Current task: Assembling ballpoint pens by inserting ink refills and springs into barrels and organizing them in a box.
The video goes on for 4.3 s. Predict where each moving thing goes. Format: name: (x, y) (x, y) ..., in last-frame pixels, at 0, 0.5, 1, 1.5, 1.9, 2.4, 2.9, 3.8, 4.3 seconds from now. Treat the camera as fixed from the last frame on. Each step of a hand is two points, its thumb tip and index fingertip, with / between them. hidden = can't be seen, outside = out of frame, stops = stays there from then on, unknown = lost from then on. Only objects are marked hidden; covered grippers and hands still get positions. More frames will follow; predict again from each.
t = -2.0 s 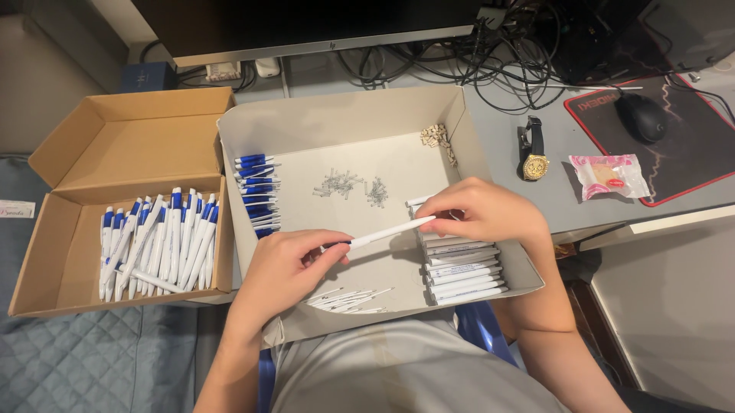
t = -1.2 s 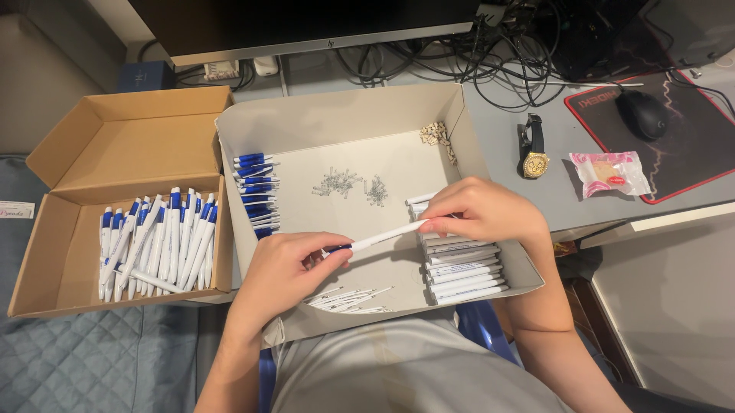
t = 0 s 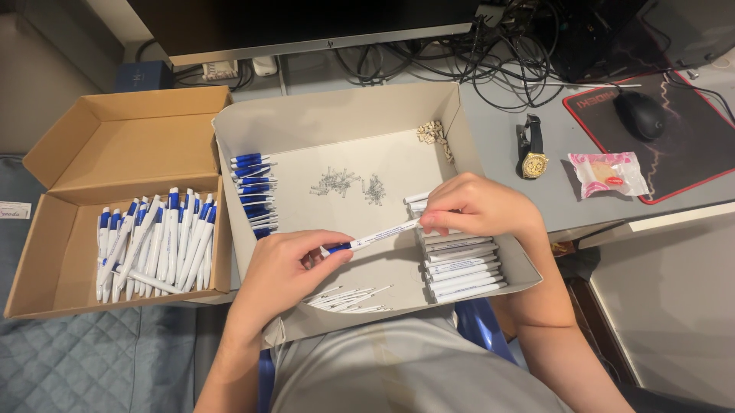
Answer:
left hand: (344, 253)/(351, 242) (347, 255)/(352, 239) (335, 256)/(344, 241) (334, 245)/(342, 230) (338, 236)/(349, 227) (339, 243)/(348, 229) stops
right hand: (420, 213)/(438, 235) (419, 217)/(442, 236) (421, 219)/(421, 230) (422, 218)/(421, 226) (421, 213)/(423, 221) (424, 212)/(423, 217) (423, 211)/(419, 224) (421, 210)/(438, 233) (423, 215)/(423, 223)

